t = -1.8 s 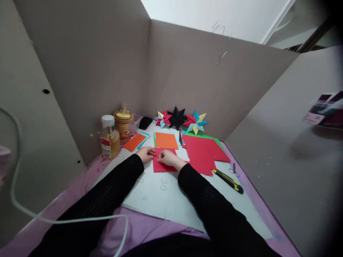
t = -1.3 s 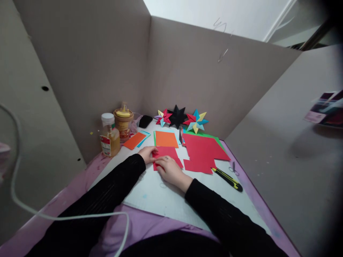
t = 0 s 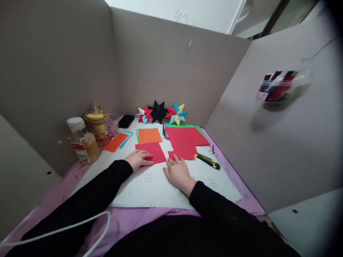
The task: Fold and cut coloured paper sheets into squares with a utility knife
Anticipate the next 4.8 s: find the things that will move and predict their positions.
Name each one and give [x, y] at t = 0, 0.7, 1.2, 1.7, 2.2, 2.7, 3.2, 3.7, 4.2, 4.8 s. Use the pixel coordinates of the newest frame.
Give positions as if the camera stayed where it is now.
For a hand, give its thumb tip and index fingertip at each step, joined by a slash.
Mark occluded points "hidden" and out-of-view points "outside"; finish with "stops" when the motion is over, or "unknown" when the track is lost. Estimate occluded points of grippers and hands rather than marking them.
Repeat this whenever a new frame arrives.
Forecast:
red paper square: [151, 153] [150, 154] [150, 154] [150, 154] [150, 154] [150, 154] [148, 155] [149, 154] [148, 143] [146, 147]
red paper strip: [181, 156] [181, 156] [181, 156] [179, 155] [184, 157] [174, 155] [154, 157] [151, 161] [147, 154] [146, 155]
left hand: [145, 162]/[154, 163] [142, 169]/[149, 167] unknown
right hand: [165, 168]/[166, 161] [159, 173]/[158, 163] [171, 165]/[170, 162] [181, 158]/[179, 151] [181, 157]/[180, 152] [171, 151]/[168, 151] [152, 151]/[152, 151] [167, 147]/[168, 149] [159, 151]/[158, 149] [157, 153]/[155, 145]

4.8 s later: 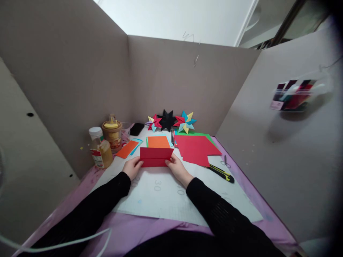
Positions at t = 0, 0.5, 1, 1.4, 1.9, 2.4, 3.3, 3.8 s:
left hand: [143, 161]/[145, 159] [143, 162]/[145, 159] [143, 163]/[145, 158] [143, 162]/[145, 161] [143, 162]/[145, 161] [144, 162]/[140, 167] [148, 164]/[147, 161] [145, 163]/[143, 166]
right hand: [166, 161]/[164, 153] [167, 161]/[164, 155] [167, 162]/[165, 162] [168, 161]/[167, 163] [169, 158]/[168, 160] [168, 161]/[169, 161] [168, 162]/[168, 159] [167, 168]/[165, 164]

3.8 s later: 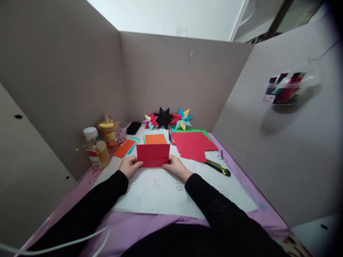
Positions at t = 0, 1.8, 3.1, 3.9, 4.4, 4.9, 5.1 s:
red paper square: [153, 154] [148, 141] [149, 155] stops
black and yellow utility knife: [218, 167] [218, 167] [195, 166] [179, 160] stops
left hand: [143, 162]/[140, 164] [146, 159]/[143, 154] [143, 166]/[144, 159] [149, 171]/[151, 160] [153, 158]/[151, 158] [150, 157]/[151, 150] unknown
right hand: [165, 165]/[162, 161] [163, 150]/[166, 152] [200, 172]/[196, 165] [180, 162]/[174, 157] [180, 163]/[175, 159] stops

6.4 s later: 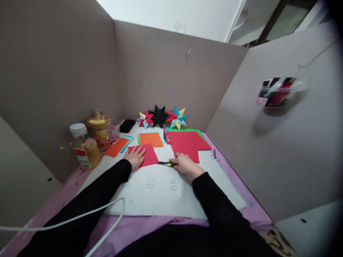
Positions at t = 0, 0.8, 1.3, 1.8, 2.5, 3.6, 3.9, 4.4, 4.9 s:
red paper strip: hidden hidden hidden hidden hidden [126, 143] [125, 142] [119, 147] [119, 147]
red rectangular paper sheet: [183, 146] [183, 146] [183, 146] [183, 146] [183, 146] [183, 146] [184, 144] [183, 143] [164, 147]
black and yellow utility knife: [174, 165] [166, 168] [159, 169] [146, 175] [208, 161] [212, 165] stops
right hand: [175, 166]/[170, 161] [169, 169]/[166, 166] [159, 171]/[156, 167] [147, 177]/[143, 174] [205, 159]/[207, 153] [178, 156]/[176, 151] [188, 152]/[195, 147] [195, 151]/[202, 142] [175, 154]/[177, 153]

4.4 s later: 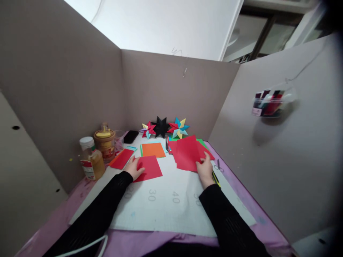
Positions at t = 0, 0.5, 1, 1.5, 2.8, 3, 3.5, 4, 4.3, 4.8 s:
red paper square: [148, 168] [148, 172] [148, 158] [156, 157] [159, 161] [159, 161] [158, 160] [159, 160] [157, 159] [156, 174]
red rectangular paper sheet: [185, 153] [166, 157] [169, 157] [157, 145] [160, 155] [160, 155] [159, 154] [159, 155] [158, 152] [156, 165]
left hand: [143, 168]/[138, 157] [146, 164]/[144, 159] [139, 155]/[126, 145] [148, 159]/[148, 154] [152, 162]/[152, 159] [149, 159]/[150, 155] [150, 158]/[151, 155] [152, 164]/[152, 160] [153, 171]/[153, 165] [149, 161]/[149, 161]
right hand: [198, 161]/[205, 152] [178, 165]/[180, 163] [176, 166]/[178, 165] [171, 162]/[168, 159] [169, 162]/[167, 157] [172, 158]/[170, 154] [169, 157]/[166, 154] [168, 162]/[165, 158] [166, 168]/[165, 166] [167, 165]/[164, 163]

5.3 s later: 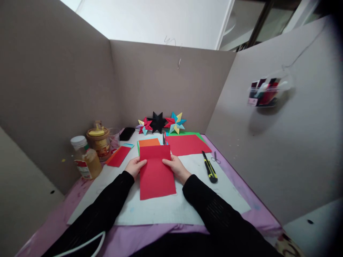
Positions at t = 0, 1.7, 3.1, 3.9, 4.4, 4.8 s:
red paper square: [158, 178] [150, 182] [148, 188] [154, 147] [155, 163] [155, 162]
red rectangular paper sheet: [157, 170] [151, 176] [151, 176] [156, 152] [155, 163] [155, 162]
left hand: [149, 160]/[149, 158] [147, 160]/[144, 156] [144, 158]/[141, 163] [149, 161]/[150, 158] [152, 168]/[153, 160] [152, 169]/[153, 159]
right hand: [164, 161]/[161, 158] [163, 165]/[160, 166] [164, 161]/[163, 161] [164, 157]/[165, 155] [162, 167]/[159, 160] [161, 167]/[159, 161]

